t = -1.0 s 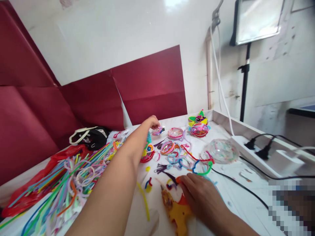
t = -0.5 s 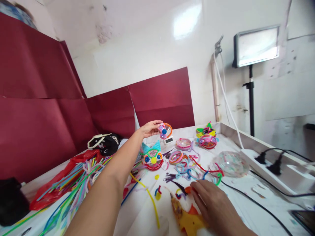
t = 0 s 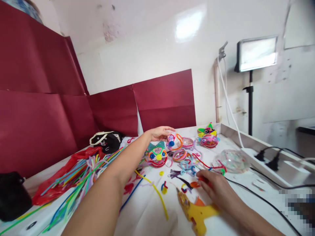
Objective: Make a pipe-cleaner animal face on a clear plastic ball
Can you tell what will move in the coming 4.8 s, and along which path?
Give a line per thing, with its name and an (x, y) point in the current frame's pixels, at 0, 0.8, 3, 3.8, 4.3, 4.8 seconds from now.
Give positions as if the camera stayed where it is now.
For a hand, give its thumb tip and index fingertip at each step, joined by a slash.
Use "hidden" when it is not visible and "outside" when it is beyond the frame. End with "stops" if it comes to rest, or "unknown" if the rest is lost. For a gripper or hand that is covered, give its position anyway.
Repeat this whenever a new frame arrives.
clear plastic ball with orange pipe-cleaner rim and blue eye: (174, 142) (174, 160) (177, 150) (179, 159) (180, 163) (179, 168)
left hand: (173, 135)/(175, 132) (180, 152)/(184, 148) unknown
right hand: (201, 180)/(196, 180) (193, 178)/(193, 178) (184, 148)/(182, 147) (183, 158)/(183, 158) (184, 162)/(185, 163) (184, 166)/(185, 169)

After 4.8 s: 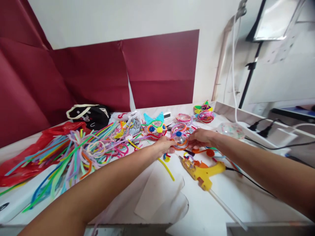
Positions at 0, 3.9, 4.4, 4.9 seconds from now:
left hand: (178, 142)/(175, 142) (128, 135)/(126, 137) (125, 134)/(124, 136) (131, 134)/(132, 133)

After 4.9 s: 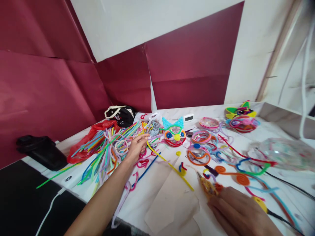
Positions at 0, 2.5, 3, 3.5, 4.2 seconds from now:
black shaker bottle: (48, 155) hidden hidden (67, 150) (168, 206)
black shaker bottle lid: (29, 144) hidden hidden (37, 128) (182, 170)

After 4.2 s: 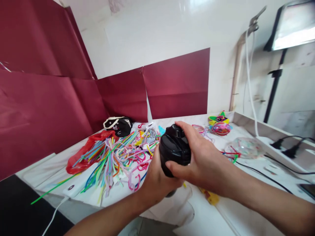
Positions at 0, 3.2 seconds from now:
black shaker bottle: (170, 172) (182, 195)
black shaker bottle lid: (176, 143) (189, 156)
left hand: (187, 179)/(170, 137) (198, 217)/(196, 158)
right hand: (172, 161)/(172, 127) (194, 170)/(181, 135)

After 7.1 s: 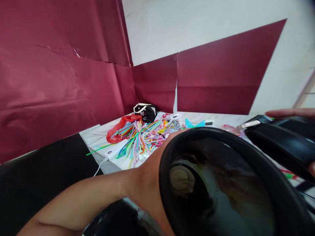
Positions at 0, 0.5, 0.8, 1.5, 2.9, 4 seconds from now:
black shaker bottle: hidden (194, 185) (193, 185) (190, 183) (180, 174) (175, 176)
black shaker bottle lid: hidden hidden (218, 140) (204, 139) (186, 137) (180, 138)

